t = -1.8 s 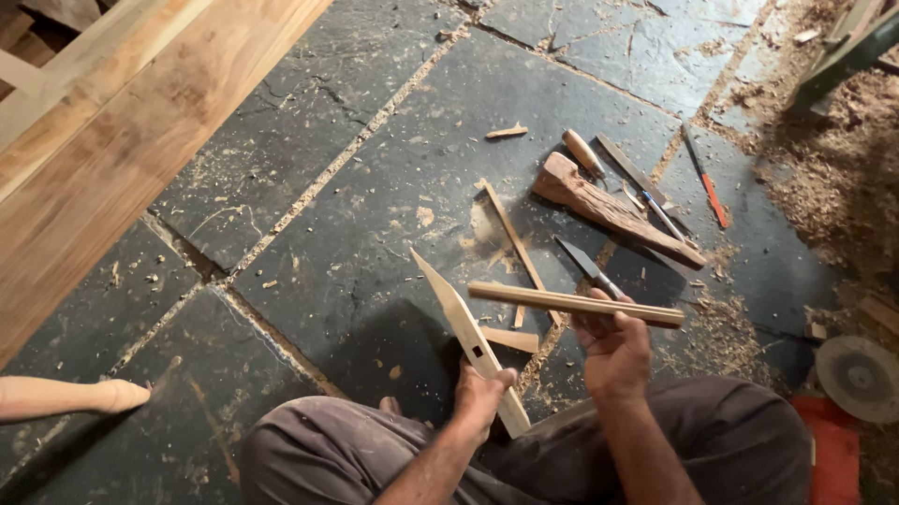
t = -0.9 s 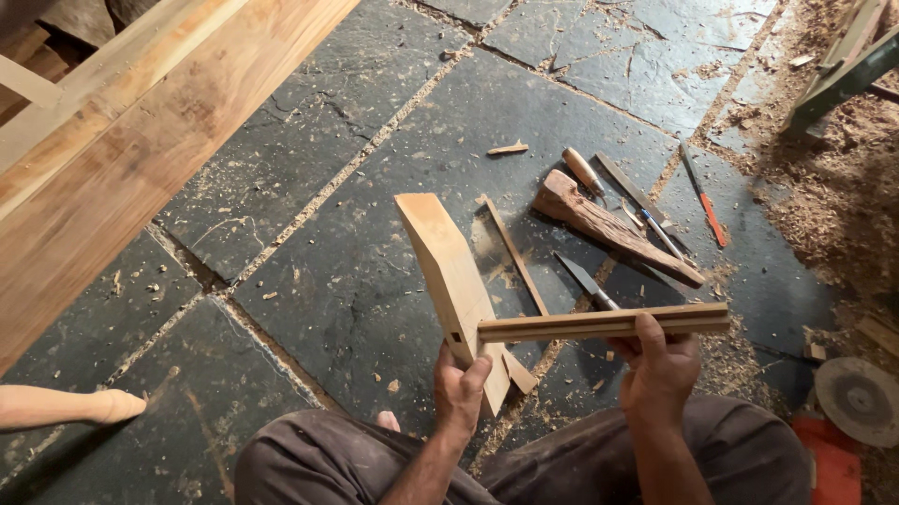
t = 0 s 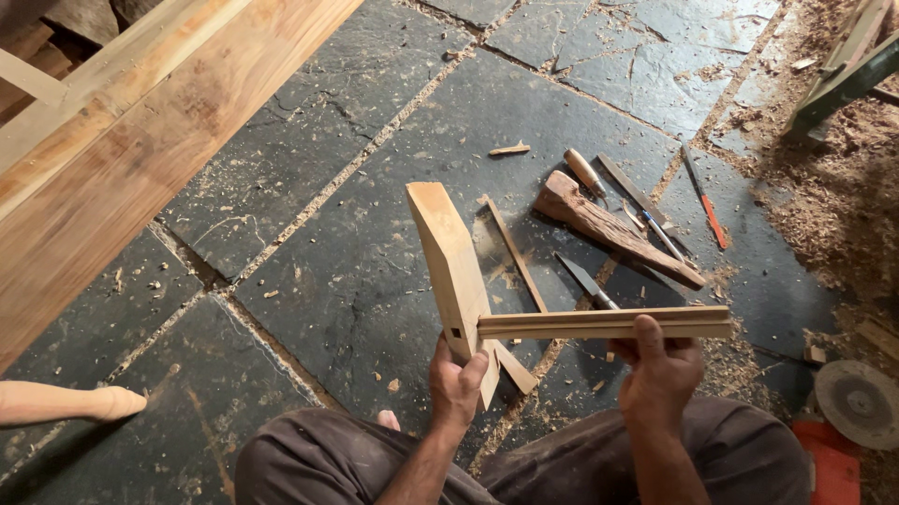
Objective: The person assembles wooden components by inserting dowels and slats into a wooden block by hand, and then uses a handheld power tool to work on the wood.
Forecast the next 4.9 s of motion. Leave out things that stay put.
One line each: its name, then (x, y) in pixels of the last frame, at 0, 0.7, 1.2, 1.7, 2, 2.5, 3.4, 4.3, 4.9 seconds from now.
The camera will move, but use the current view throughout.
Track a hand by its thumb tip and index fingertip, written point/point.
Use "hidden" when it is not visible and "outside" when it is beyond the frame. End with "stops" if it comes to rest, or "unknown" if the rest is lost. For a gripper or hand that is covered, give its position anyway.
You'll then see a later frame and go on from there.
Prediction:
tapered wooden block with mortise holes: (454, 288) (450, 271) (467, 255) (471, 255) (472, 256) (472, 255) (467, 253) (458, 255) (435, 260)
long grooved wooden slat: (604, 324) (557, 344) (584, 353) (601, 362) (605, 361) (605, 363) (590, 356) (589, 317) (576, 336)
left hand: (481, 354)/(467, 325) (465, 343)/(454, 311) (466, 342)/(454, 298) (467, 343)/(453, 300) (471, 343)/(459, 306) (472, 344)/(461, 305) (472, 336)/(460, 305) (465, 337)/(450, 297) (456, 335)/(441, 305)
right hand: (648, 317)/(653, 317) (540, 317)/(527, 306) (523, 323)/(518, 326) (521, 327)/(528, 339) (525, 329)/(527, 335) (529, 328)/(531, 336) (524, 342)/(524, 325) (649, 312)/(649, 315) (623, 338)/(627, 336)

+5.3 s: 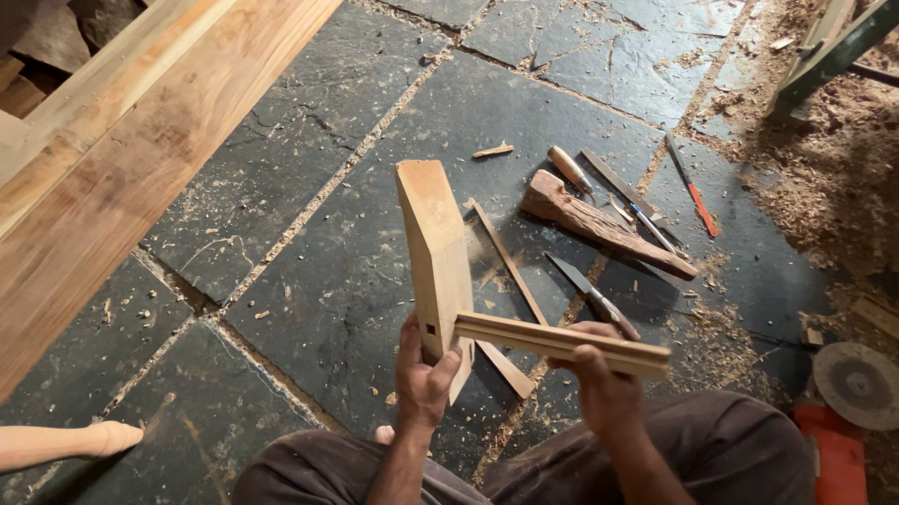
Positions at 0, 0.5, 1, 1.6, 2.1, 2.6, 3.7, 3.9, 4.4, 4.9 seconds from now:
tapered wooden block with mortise holes: (438, 274) (456, 294) (479, 296) (480, 297) (484, 303) (490, 328) (514, 345) (483, 340) (476, 340) (484, 348)
long grooved wooden slat: (559, 344) (501, 389) (392, 373) (425, 363) (433, 359) (438, 335) (530, 310) (522, 311) (512, 305) (514, 303)
left hand: (454, 350)/(428, 302) (459, 365)/(463, 326) (473, 352)/(461, 316) (460, 351)/(465, 326) (475, 350)/(466, 330) (456, 341)/(476, 345) (466, 364)/(479, 330) (450, 348)/(477, 338) (432, 340)/(453, 328) (427, 339)/(460, 327)
right hand: (577, 346)/(570, 335) (507, 379)/(533, 317) (496, 404)/(498, 353) (488, 401)/(508, 349) (498, 399)/(503, 360) (534, 373)/(538, 356) (523, 375)/(544, 362) (496, 394)/(518, 357) (485, 400)/(503, 359) (499, 400)/(506, 345)

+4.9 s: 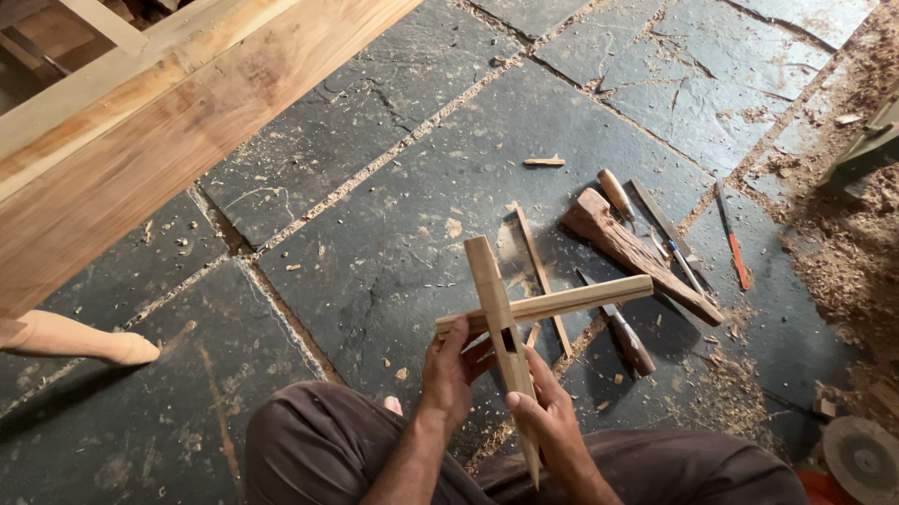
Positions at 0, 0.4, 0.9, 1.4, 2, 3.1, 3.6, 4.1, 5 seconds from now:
tapered wooden block with mortise holes: (506, 344) (500, 342) (467, 344) (478, 334) (474, 334) (476, 338) (476, 334) (482, 334) (499, 342)
long grooved wooden slat: (545, 306) (538, 308) (519, 305) (515, 291) (504, 293) (500, 294) (505, 295) (509, 296) (528, 303)
flat wooden wedge: hidden hidden (522, 367) (574, 358) (526, 369) (572, 381) (526, 357) (513, 357) (524, 349)
left hand: (457, 322)/(486, 320) (454, 325)/(483, 321) (424, 318)/(460, 313) (431, 314)/(456, 311) (438, 319)/(467, 321) (434, 317)/(459, 316) (434, 319)/(460, 317) (443, 324)/(473, 327) (460, 323)/(487, 323)
right hand: (512, 396)/(523, 348) (507, 399)/(513, 349) (546, 374)/(561, 362) (599, 380)/(602, 369) (556, 401)/(570, 374) (614, 366)/(621, 352) (549, 372)/(573, 362) (518, 365)/(538, 352) (544, 352)/(514, 344)

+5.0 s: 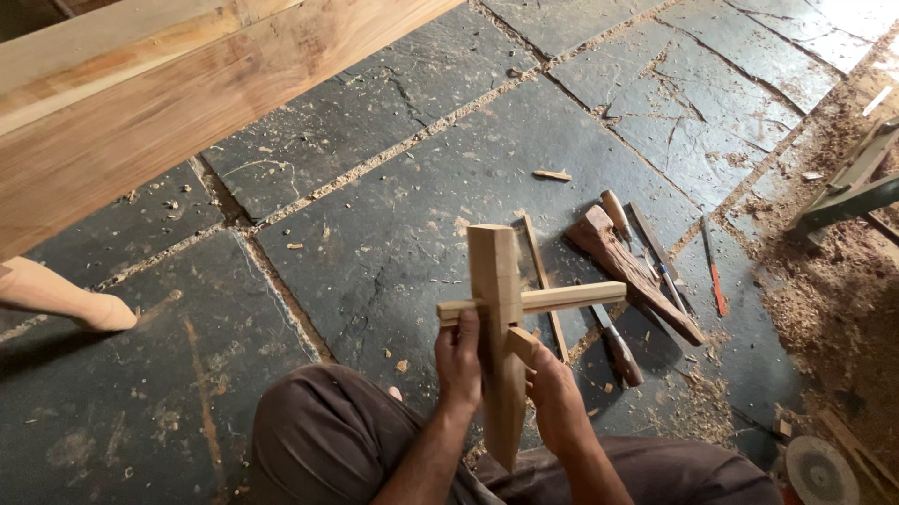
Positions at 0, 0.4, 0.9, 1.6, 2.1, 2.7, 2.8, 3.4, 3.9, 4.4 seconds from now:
tapered wooden block with mortise holes: (500, 337) (522, 351) (524, 360) (532, 362) (517, 364) (508, 371) (508, 371) (492, 365) (485, 361) (492, 363)
long grooved wooden slat: (532, 302) (555, 310) (561, 323) (558, 320) (546, 326) (539, 333) (539, 334) (524, 328) (517, 321) (525, 333)
flat wooden wedge: (523, 345) (556, 353) (551, 362) (580, 354) (557, 355) (539, 375) (540, 374) (597, 351) (550, 386) (522, 381)
left hand: (466, 314)/(488, 317) (494, 318)/(508, 313) (501, 321)/(514, 309) (512, 349)/(517, 325) (524, 343)/(499, 320) (501, 325)/(491, 319) (502, 328)/(492, 323) (468, 318)/(482, 316) (458, 315)/(479, 319) (471, 320)/(479, 317)
right hand: (545, 349)/(511, 340) (579, 359)/(527, 347) (572, 374)/(528, 356) (605, 357)/(542, 347) (554, 363)/(554, 361) (531, 375)/(538, 378) (532, 376)/(538, 385) (632, 403)/(632, 367) (567, 410)/(583, 392) (511, 397)/(527, 369)

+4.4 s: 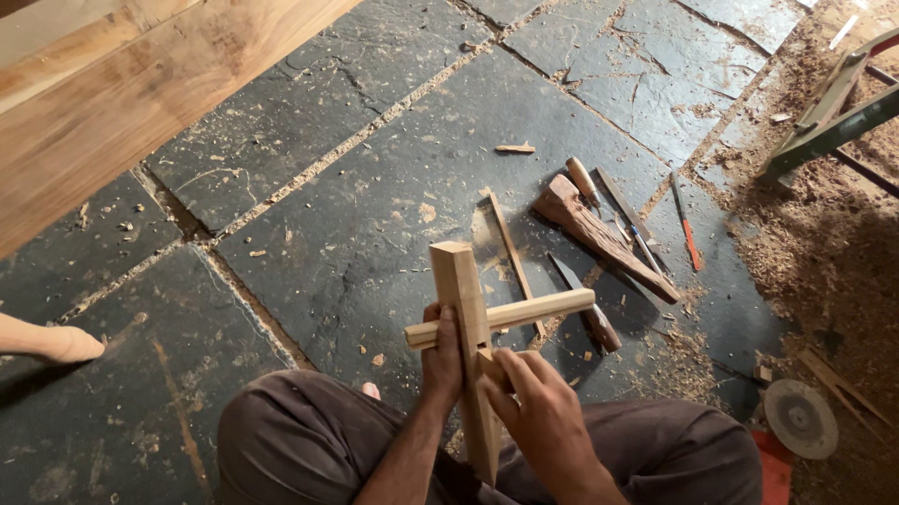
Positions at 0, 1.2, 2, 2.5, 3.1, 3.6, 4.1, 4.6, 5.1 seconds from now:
tapered wooden block with mortise holes: (471, 351) (473, 352) (470, 348) (441, 342) (440, 354) (458, 359) (493, 366) (460, 350) (453, 346)
long grooved wooden slat: (501, 317) (509, 319) (503, 316) (473, 304) (480, 315) (497, 321) (523, 327) (497, 307) (487, 304)
flat wooden wedge: (494, 369) (485, 365) (487, 366) (462, 368) (468, 372) (481, 375) (525, 368) (582, 352) (535, 389)
left hand: (443, 310)/(454, 305) (439, 313)/(463, 315) (427, 315)/(445, 299) (388, 311)/(406, 291) (400, 315)/(424, 311) (422, 318)/(444, 313) (492, 325)/(475, 304) (435, 302)/(451, 301) (420, 308)/(432, 294)
right hand: (484, 386)/(499, 356) (499, 376)/(468, 337) (513, 381)/(464, 336) (487, 386)/(440, 331) (452, 385)/(466, 356) (470, 390)/(481, 370) (511, 380)/(522, 363) (598, 396)/(605, 359) (560, 412)/(564, 385)

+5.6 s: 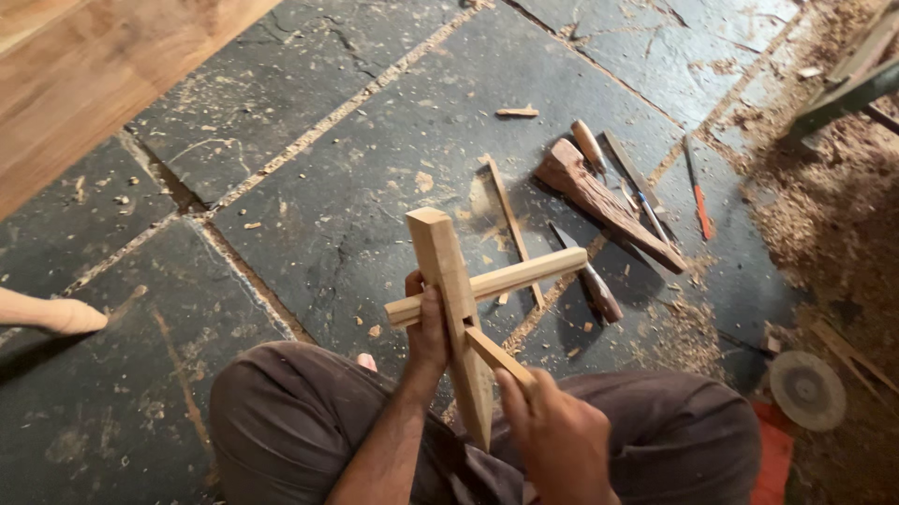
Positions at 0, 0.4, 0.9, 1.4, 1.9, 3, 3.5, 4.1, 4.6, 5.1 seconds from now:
tapered wooden block with mortise holes: (457, 325) (459, 329) (464, 326) (459, 325) (475, 322) (433, 353) stops
long grooved wooden slat: (489, 285) (499, 293) (498, 295) (495, 292) (517, 288) (486, 322) (478, 323) (481, 324) (482, 322) (471, 320)
flat wooden wedge: (500, 361) (471, 344) (477, 342) (474, 340) (485, 333) (452, 397) (446, 397) (448, 398) (447, 396) (456, 392)
left hand: (430, 291)/(436, 274) (429, 292)/(446, 286) (431, 291)/(446, 287) (425, 291)/(444, 285) (461, 332)/(456, 314) (477, 451)/(415, 352) (473, 457)/(408, 350) (473, 452)/(415, 353) (472, 452)/(415, 348) (469, 437)/(405, 348)
right hand: (501, 379)/(521, 382) (478, 361)/(495, 327) (498, 353)/(457, 317) (490, 349)/(458, 318) (502, 349)/(473, 314) (473, 431)/(440, 365) (469, 431)/(434, 367) (469, 432)/(439, 365) stops

